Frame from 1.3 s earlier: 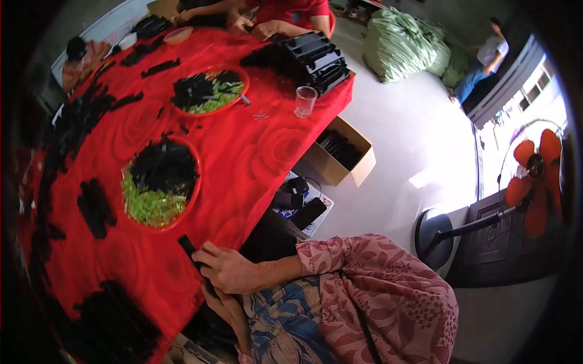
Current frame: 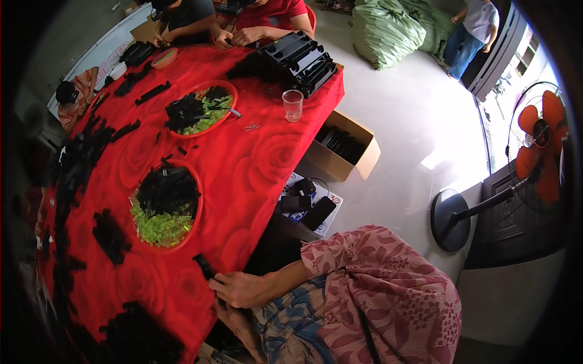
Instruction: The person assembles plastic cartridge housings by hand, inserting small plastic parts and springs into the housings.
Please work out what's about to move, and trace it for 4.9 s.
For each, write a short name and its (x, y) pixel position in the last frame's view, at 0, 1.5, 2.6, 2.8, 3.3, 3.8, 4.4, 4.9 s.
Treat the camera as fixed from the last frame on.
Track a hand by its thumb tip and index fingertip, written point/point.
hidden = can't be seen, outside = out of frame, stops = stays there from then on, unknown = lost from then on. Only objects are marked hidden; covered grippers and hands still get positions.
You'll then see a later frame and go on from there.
long black plastic housing: (210, 276) (250, 306) (253, 303) (254, 303) (237, 302) (232, 301) (249, 306) (250, 305)
left hand: (226, 294)/(222, 285) (251, 314)/(244, 310) (250, 312)/(240, 303) (252, 313)/(243, 303) (241, 311)/(233, 303) (237, 308)/(232, 303) (254, 314)/(244, 311) (257, 315)/(240, 303)
right hand: (229, 299)/(221, 288) (260, 303)/(250, 297) (265, 296)/(248, 294) (263, 296)/(248, 294) (239, 297)/(226, 293) (233, 297)/(218, 290) (259, 301)/(250, 296) (262, 297)/(256, 294)

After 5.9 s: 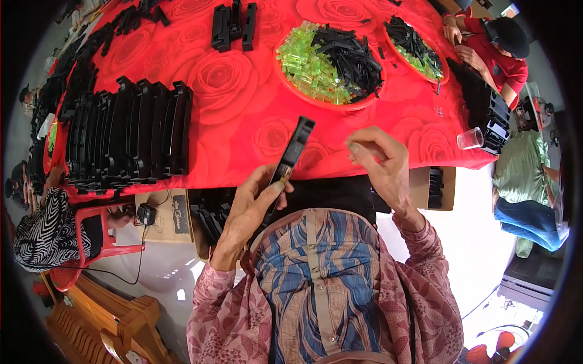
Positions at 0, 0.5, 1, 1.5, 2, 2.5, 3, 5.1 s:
long black plastic housing: (285, 170) (305, 163) (306, 169) (280, 156) (279, 155) (281, 155) (284, 155) (301, 185)
small black plastic strip: hidden hidden hidden hidden hidden hidden (343, 56) (313, 169)
left hand: (281, 184)/(286, 172) (295, 170)/(306, 162) (294, 167)/(310, 166) (267, 151)/(290, 145) (264, 151)/(287, 144) unknown
right hand: (350, 152)/(349, 141) (321, 136)/(324, 117) (314, 134)/(314, 116) (335, 138)/(336, 131) (351, 60)/(354, 56) (342, 59)/(347, 52) (342, 62)/(345, 52) (324, 163)/(325, 160)

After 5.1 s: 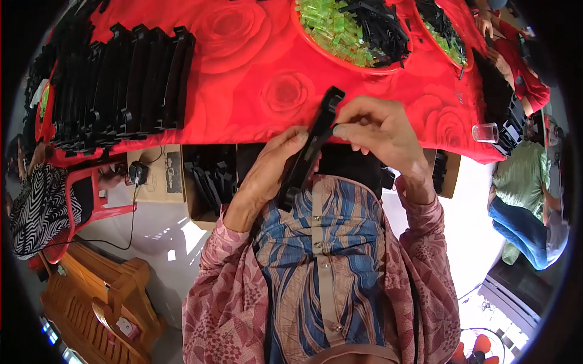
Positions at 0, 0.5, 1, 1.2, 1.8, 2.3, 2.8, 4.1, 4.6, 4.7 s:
long black plastic housing: (311, 148) (301, 157) (299, 158) (298, 157) (300, 155) (300, 148) (298, 144) (308, 145) (315, 143) (312, 143)
small black plastic strip: (328, 132) (307, 152) (299, 163) (298, 162) (299, 163) (297, 160) hidden hidden hidden hidden
left hand: (294, 129)/(312, 134) (289, 166)/(301, 156) (286, 185)/(297, 159) (287, 184)/(297, 157) (292, 177)/(298, 160) (291, 166)/(287, 159) (289, 162)/(285, 159) (303, 156)/(299, 150) stops
right hand: (341, 127)/(343, 123) (318, 144)/(321, 144) (312, 151)/(314, 152) (311, 152)/(313, 151) (311, 153)/(315, 150) (309, 154)/(315, 152) (307, 152)/(313, 151) (318, 151)/(323, 150) (345, 135)/(354, 118) (341, 136)/(352, 106)

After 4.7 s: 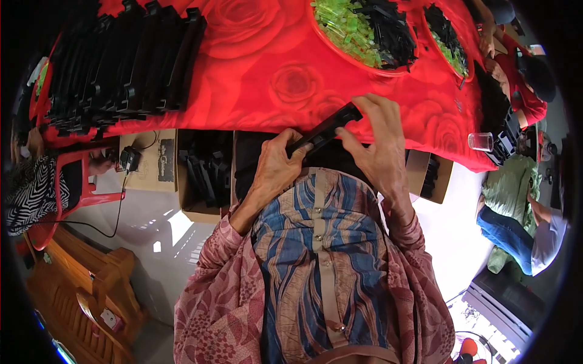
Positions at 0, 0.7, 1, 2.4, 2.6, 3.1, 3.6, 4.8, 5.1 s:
long black plastic housing: (318, 136) (315, 149) (314, 152) (317, 162) (313, 164) (312, 165) stops
left hand: (306, 145)/(301, 144) (310, 156)/(300, 156) (311, 159)/(300, 158) (312, 169)/(302, 168) (307, 173)/(301, 170) (308, 174)/(302, 169) (311, 179)/(303, 174) (304, 177)/(298, 173) (299, 176)/(298, 167)
right hand: (349, 130)/(362, 102) (337, 152)/(343, 137) (335, 156)/(344, 144) (330, 168)/(333, 156) (329, 168)/(328, 160) (329, 168)/(330, 160) (331, 175)/(333, 162) (327, 176)/(327, 168) (321, 174)/(321, 163)

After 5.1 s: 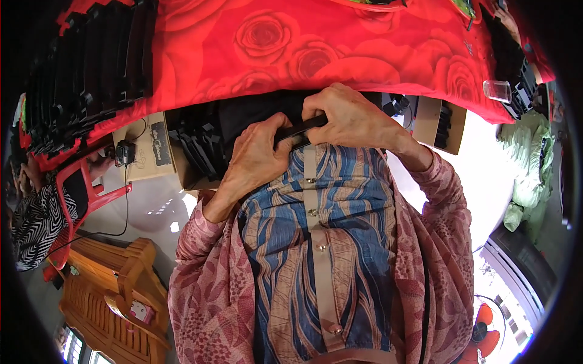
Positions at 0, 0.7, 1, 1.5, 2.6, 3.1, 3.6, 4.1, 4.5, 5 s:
long black plastic housing: (301, 128) (296, 120) (289, 117) (292, 116) (293, 109) (264, 74) (286, 72) (293, 98) (283, 136) (272, 91)
left hand: (290, 138)/(288, 128) (281, 136)/(288, 120) (274, 131)/(282, 115) (278, 129)/(283, 113) (292, 118)/(294, 103) (257, 63)/(283, 61) (263, 69)/(289, 56) (286, 89)/(292, 86) (298, 119)/(292, 117) (237, 84)/(255, 73)
right hand: (313, 133)/(313, 120) (315, 117)/(306, 105) (311, 119)/(305, 106) (318, 116)/(307, 105) (319, 110)/(299, 88) (318, 81)/(317, 72) (304, 96)/(302, 81) (323, 82)/(318, 55) (311, 132)/(292, 107) (302, 98)/(298, 83)

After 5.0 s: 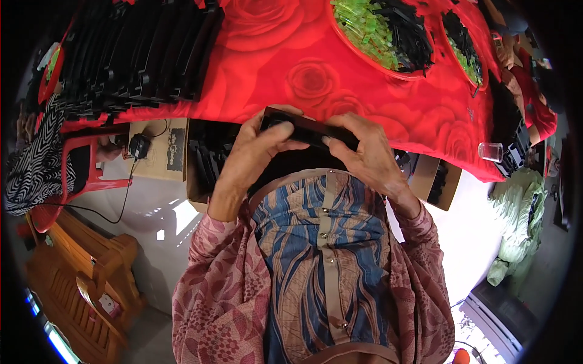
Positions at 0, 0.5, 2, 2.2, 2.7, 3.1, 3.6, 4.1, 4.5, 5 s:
long black plastic housing: (310, 131) (308, 136) (311, 133) (309, 137) (295, 130) (289, 118) (308, 137) (301, 133) (306, 138) (291, 102)
left hand: (285, 117)/(299, 113) (297, 130)/(292, 119) (288, 116)/(287, 109) (281, 120)/(283, 114) (265, 108)/(279, 107) (291, 119)/(297, 111) (309, 127)/(319, 131) (300, 121)/(311, 122) (306, 125)/(317, 124) (277, 80)/(302, 86)
right hand: (332, 142)/(330, 129) (324, 148)/(325, 139) (331, 150)/(331, 129) (334, 159)/(333, 135) (319, 159)/(327, 129) (319, 157)/(327, 135) (323, 136)/(326, 105) (315, 126)/(313, 100) (317, 129)/(314, 104) (349, 103)/(359, 75)

